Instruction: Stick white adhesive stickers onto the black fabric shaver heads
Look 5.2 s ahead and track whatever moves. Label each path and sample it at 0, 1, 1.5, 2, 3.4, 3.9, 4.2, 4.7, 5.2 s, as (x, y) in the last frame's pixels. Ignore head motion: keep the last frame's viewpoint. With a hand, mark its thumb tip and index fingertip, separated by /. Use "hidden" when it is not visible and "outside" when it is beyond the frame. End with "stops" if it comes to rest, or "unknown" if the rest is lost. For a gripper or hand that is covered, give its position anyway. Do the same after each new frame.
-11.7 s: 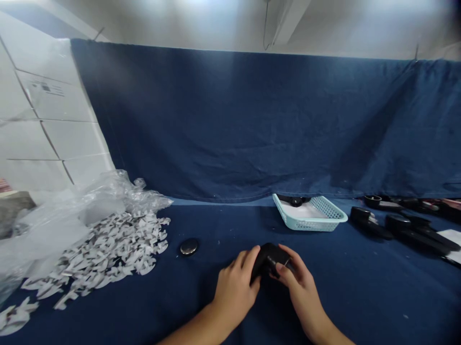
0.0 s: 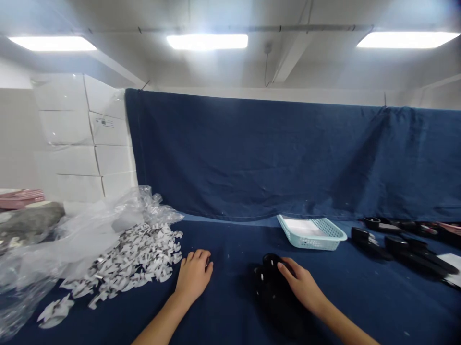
black fabric shaver body: (281, 273) (275, 275) (274, 278) (275, 278) (268, 273) stops
white round plastic blade piece: hidden hidden hidden hidden (234, 277) (245, 281) (245, 287) (254, 300) (255, 304)
left hand: (209, 262)/(212, 257) (175, 262)/(184, 253) (181, 256)/(187, 255) (178, 258)/(182, 255) (237, 270)/(237, 272) (245, 278)/(245, 275) (247, 276)/(245, 280) (256, 286)/(254, 290) (258, 290)/(257, 294)
right hand: (279, 262)/(276, 260) (276, 286)/(273, 270) (276, 286)/(273, 271) (277, 284)/(273, 270) (276, 289)/(273, 271) (259, 332)/(250, 312) unknown

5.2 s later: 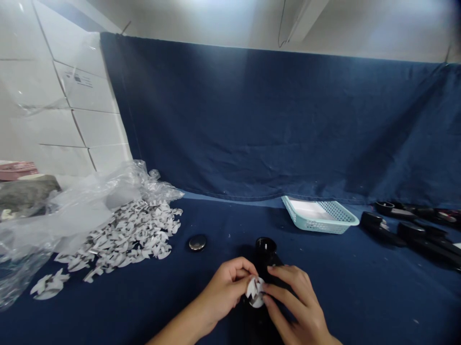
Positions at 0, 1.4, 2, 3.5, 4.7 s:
black fabric shaver body: (259, 318) (256, 306) (256, 311) (255, 341) (256, 320)
white round plastic blade piece: (256, 291) (262, 283) (263, 282) (258, 287) (261, 291)
left hand: (260, 277)/(258, 280) (267, 319)/(263, 262) (266, 320)/(263, 269) (264, 318)/(256, 282) (270, 326)/(266, 290)
right hand: (274, 294)/(265, 290) (273, 278)/(270, 286) (274, 277)/(271, 284) (269, 281)/(262, 283) (271, 304)/(269, 297)

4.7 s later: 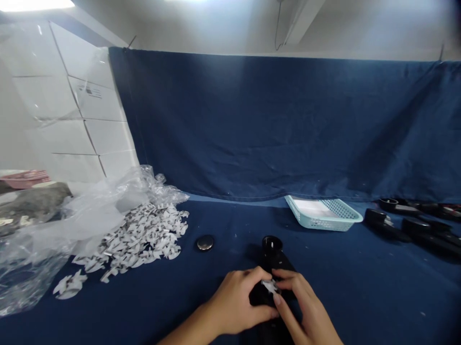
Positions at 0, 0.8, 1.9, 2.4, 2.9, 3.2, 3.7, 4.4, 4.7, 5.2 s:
left hand: (280, 317)/(274, 284) (275, 318)/(274, 283) (269, 315)/(267, 283) (268, 317)/(269, 284) (274, 319)/(272, 282) (274, 317)/(273, 283) (273, 317)/(274, 281) (274, 315)/(276, 282) (274, 312)/(276, 284) (276, 311)/(270, 280)
right hand: (280, 297)/(277, 291) (283, 299)/(275, 292) (276, 310)/(266, 284) (281, 307)/(278, 274) (284, 294)/(278, 289) (283, 295)/(276, 289) (283, 296)/(276, 289) (282, 296)/(275, 291) (282, 296)/(275, 292) (282, 298)/(271, 293)

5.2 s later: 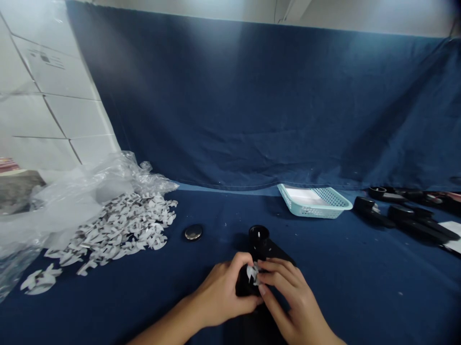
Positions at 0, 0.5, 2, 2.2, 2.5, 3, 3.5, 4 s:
left hand: (260, 301)/(256, 271) (258, 300)/(255, 275) (258, 305)/(260, 271) (259, 304)/(260, 268) (258, 305)/(258, 261) (258, 305)/(258, 254) stops
right hand: (267, 288)/(256, 284) (267, 291)/(253, 279) (265, 301)/(252, 284) (255, 306)/(247, 277) (255, 298)/(249, 263) (259, 313)/(251, 278) (260, 294)/(251, 266) (267, 292)/(256, 269)

